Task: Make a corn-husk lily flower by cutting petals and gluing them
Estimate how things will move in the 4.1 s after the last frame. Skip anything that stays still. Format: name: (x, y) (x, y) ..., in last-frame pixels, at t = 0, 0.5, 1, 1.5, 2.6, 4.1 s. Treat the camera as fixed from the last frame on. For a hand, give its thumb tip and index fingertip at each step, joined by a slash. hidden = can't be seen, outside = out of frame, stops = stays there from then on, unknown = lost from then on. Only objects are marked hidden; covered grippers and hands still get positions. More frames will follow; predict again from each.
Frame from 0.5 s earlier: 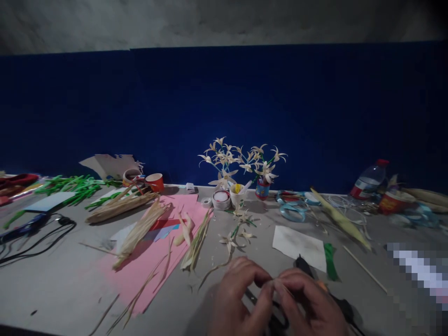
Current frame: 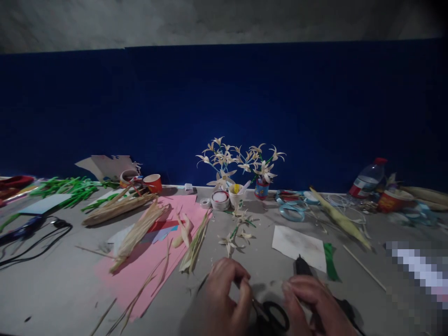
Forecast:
pale corn-husk petal strip: (277, 284) (278, 285) (279, 285) (273, 290) (268, 289) (279, 277)
left hand: (245, 281)/(250, 291) (253, 278)/(258, 290) (260, 283)/(270, 292) (258, 285)/(267, 302) (252, 290)/(259, 304) (244, 278)/(250, 278)

